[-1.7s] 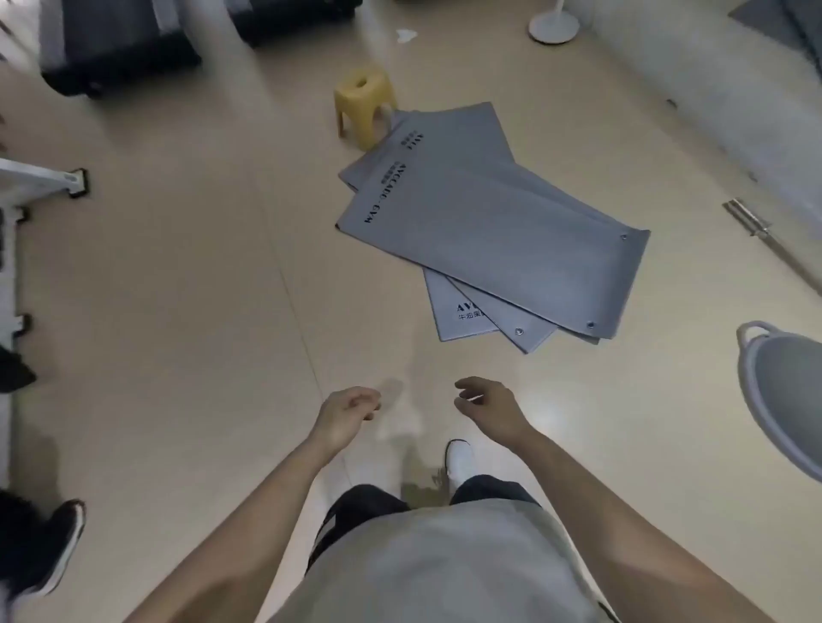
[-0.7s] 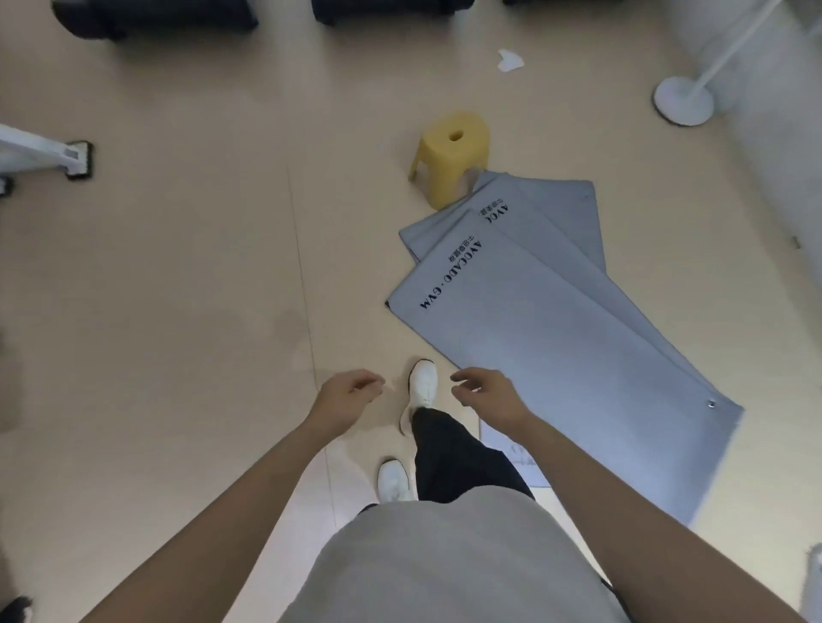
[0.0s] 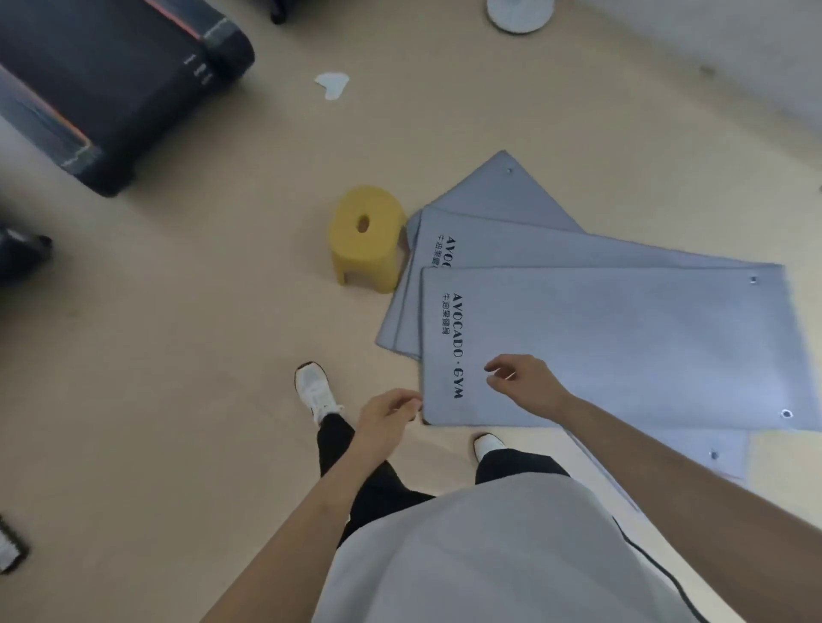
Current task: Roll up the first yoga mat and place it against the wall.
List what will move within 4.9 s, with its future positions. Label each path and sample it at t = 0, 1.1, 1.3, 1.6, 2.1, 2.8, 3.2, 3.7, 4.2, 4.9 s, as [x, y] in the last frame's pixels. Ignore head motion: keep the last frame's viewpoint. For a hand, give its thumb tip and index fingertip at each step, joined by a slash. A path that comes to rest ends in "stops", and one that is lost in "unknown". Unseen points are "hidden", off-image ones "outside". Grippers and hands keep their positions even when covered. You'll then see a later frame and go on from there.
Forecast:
grey-blue yoga mat with black underside: [610, 347] [610, 347] [610, 347] [610, 347] [479, 330] [511, 311] [495, 274] [463, 246] [483, 268] [469, 285]
left hand: [412, 407]/[424, 405] [426, 204]/[426, 212] [444, 189]/[445, 194] [447, 226]/[446, 231] [416, 299]/[433, 300] [455, 284]/[454, 281] [451, 260]/[462, 254] [435, 235]/[430, 217] [449, 260]/[446, 240] [412, 273]/[434, 271]
right hand: [490, 380]/[485, 375] [425, 260]/[432, 266] [434, 247]/[441, 259] [425, 263]/[432, 275] [412, 317]/[428, 325] [443, 335]/[446, 342] [454, 289]/[452, 306] [434, 252]/[425, 270] [409, 279]/[440, 285] [405, 278]/[420, 294]

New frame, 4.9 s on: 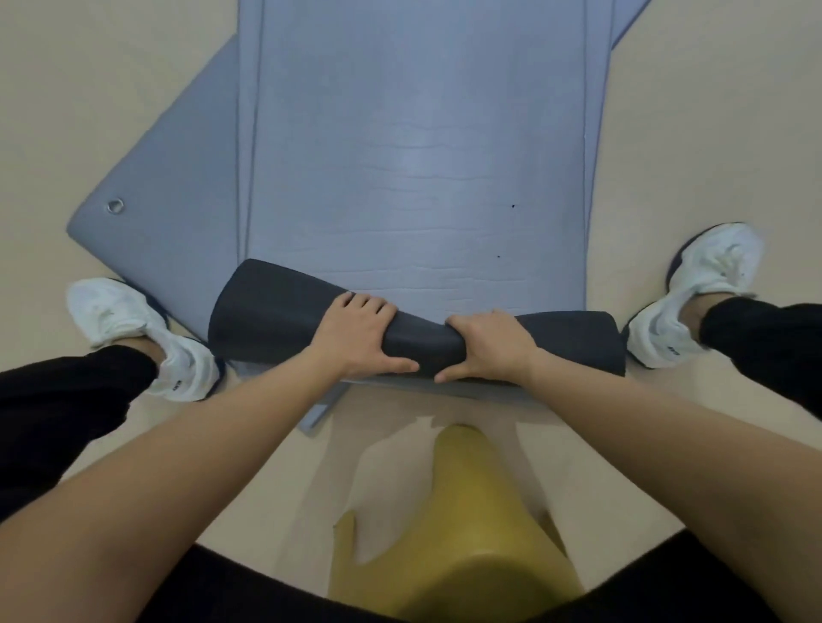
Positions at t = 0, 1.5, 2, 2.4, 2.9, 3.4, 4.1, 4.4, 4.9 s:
grey-blue yoga mat with black underside: [421, 218] [431, 238] [435, 233] [431, 223] [432, 210] [429, 172] [425, 285] [425, 286] [427, 276]
left hand: [419, 363]/[390, 314] [420, 341]/[400, 307] [419, 353]/[400, 292] [418, 325]/[394, 278] [434, 315]/[415, 248] [446, 245]/[405, 225] [429, 364]/[397, 346] [427, 424]/[420, 350] [437, 367]/[429, 309]
right hand: [433, 378]/[455, 334] [459, 342]/[462, 296] [459, 322]/[476, 283] [459, 350]/[473, 285] [460, 280]/[469, 239] [471, 254]/[500, 217] [458, 368]/[487, 359] [458, 358]/[483, 350] [456, 350]/[479, 314]

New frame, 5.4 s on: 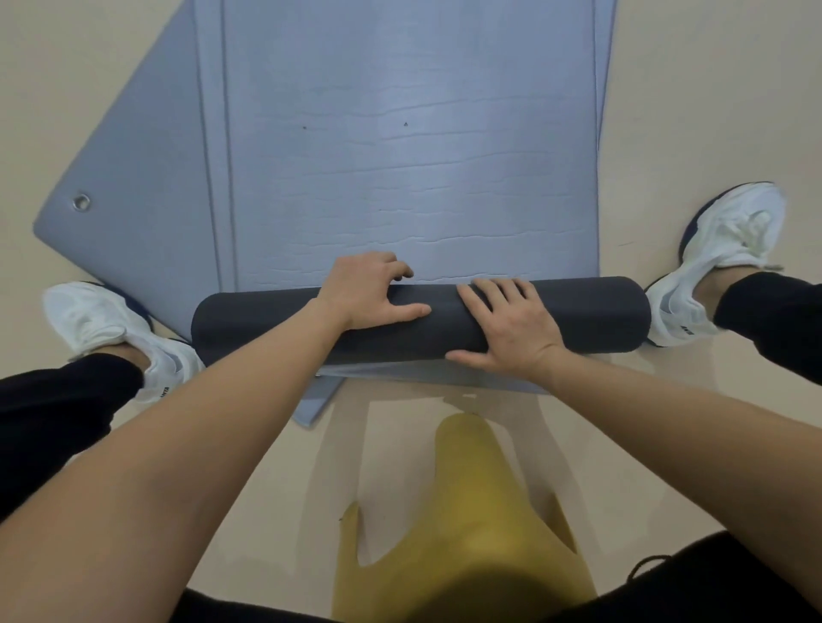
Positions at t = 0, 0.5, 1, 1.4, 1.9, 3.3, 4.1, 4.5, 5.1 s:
grey-blue yoga mat with black underside: [417, 244] [424, 198] [417, 163] [420, 150] [414, 137] [414, 272] [416, 233] [415, 200] [413, 170]
left hand: [426, 305]/[405, 276] [411, 332]/[398, 253] [416, 261]/[401, 193] [413, 240]/[393, 174] [423, 234]/[391, 167] [425, 293]/[390, 285] [404, 344]/[386, 251] [408, 263]/[393, 183] [394, 241]/[374, 134]
right hand: [451, 350]/[468, 284] [443, 267]/[463, 228] [445, 296]/[463, 218] [442, 248]/[461, 171] [436, 212]/[449, 165] [451, 371]/[463, 297] [445, 261]/[461, 210] [463, 284]/[478, 197] [455, 200]/[458, 139]

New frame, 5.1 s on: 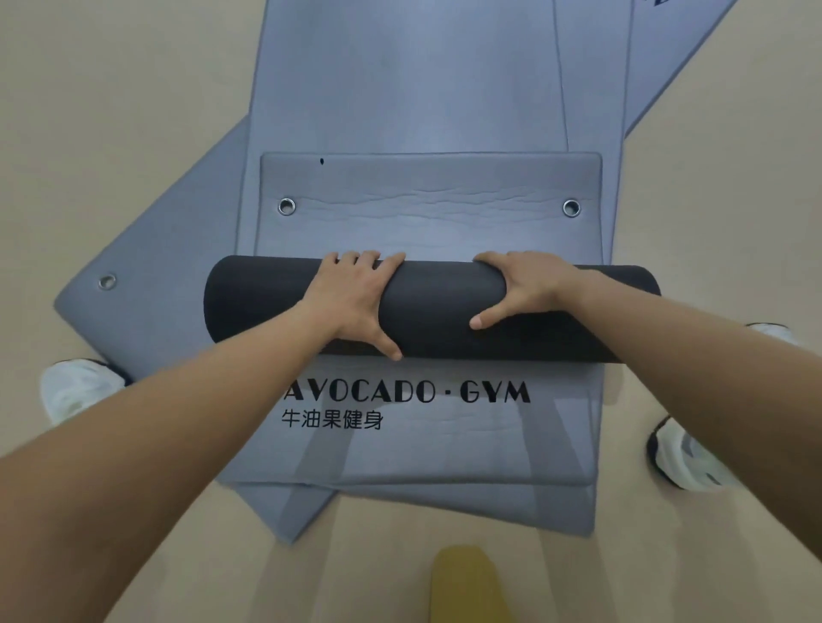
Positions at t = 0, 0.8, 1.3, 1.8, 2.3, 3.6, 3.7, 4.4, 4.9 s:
grey-blue yoga mat with black underside: [430, 289] [433, 440] [436, 409] [443, 359] [449, 305] [406, 376] [402, 382] [407, 304] [421, 274]
left hand: [406, 359]/[397, 252] [416, 517]/[406, 408] [415, 397]/[395, 339] [423, 423]/[411, 319] [438, 324]/[424, 253] [428, 429]/[388, 346] [460, 438]/[413, 357] [551, 401]/[474, 351] [594, 401]/[474, 345]
right hand: [470, 323]/[475, 261] [485, 463]/[494, 389] [470, 484]/[479, 391] [480, 357]/[503, 285] [532, 357]/[551, 266] [501, 450]/[525, 358] [515, 453]/[534, 385] [592, 383]/[599, 359] [608, 359]/[600, 369]

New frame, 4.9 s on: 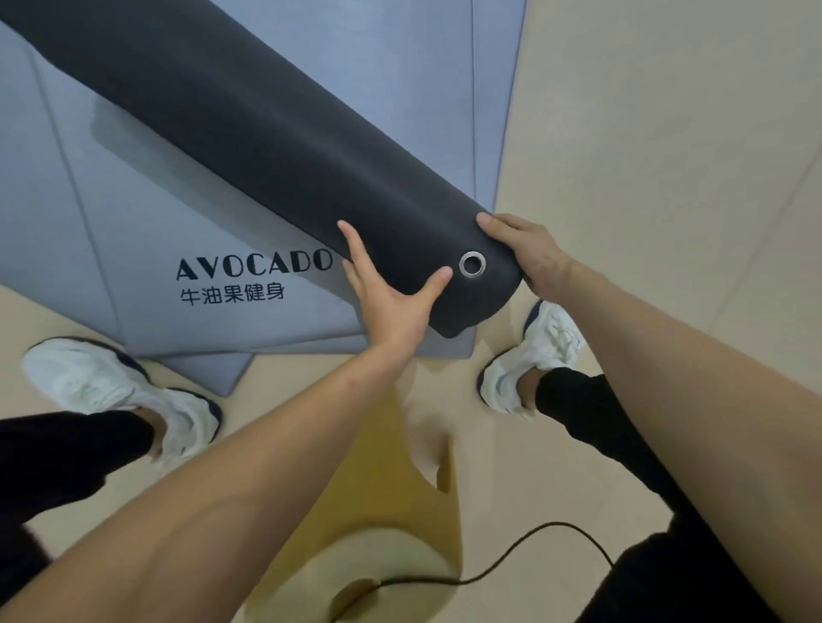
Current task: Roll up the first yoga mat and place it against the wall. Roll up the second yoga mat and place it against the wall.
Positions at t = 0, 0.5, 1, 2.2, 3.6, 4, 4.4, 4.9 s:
grey-blue yoga mat with black underside: [276, 141] [233, 127] [71, 127] outside outside outside outside outside
left hand: [452, 267]/[344, 220] [27, 199]/outside unknown
right hand: [476, 223]/[474, 231] [263, 163]/[336, 85] unknown

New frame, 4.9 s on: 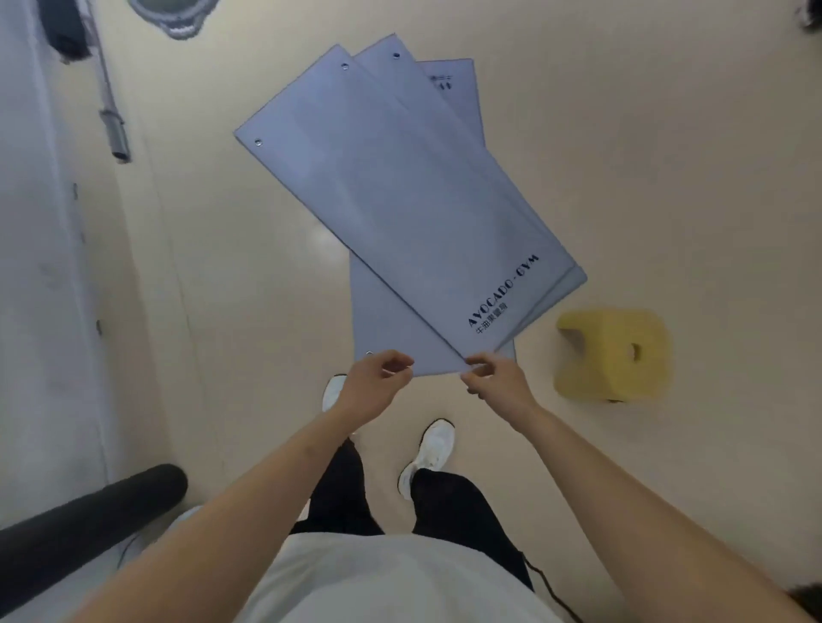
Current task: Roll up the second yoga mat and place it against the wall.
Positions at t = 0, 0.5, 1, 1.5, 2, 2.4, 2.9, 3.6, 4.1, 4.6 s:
grey-blue yoga mat with black underside: [405, 206] [405, 206] [405, 206] [405, 206] [457, 279] [445, 266] [417, 216] [431, 219] [436, 241] [450, 253]
left hand: [408, 373]/[413, 366] [524, 294]/[528, 289] [537, 212]/[537, 212] [537, 259]/[530, 259] [526, 316]/[506, 298] [526, 318]/[506, 302] [516, 270]/[507, 285] [529, 255]/[524, 275] [514, 270]/[508, 285] [530, 297]/[500, 282]
right hand: [463, 378]/[466, 366] [588, 307]/[591, 297] [588, 219]/[586, 208] [566, 251]/[559, 244] [538, 306]/[516, 286] [539, 300]/[528, 292] [529, 255]/[539, 256] [554, 248]/[545, 232] [545, 273]/[520, 249] [546, 283]/[525, 268]

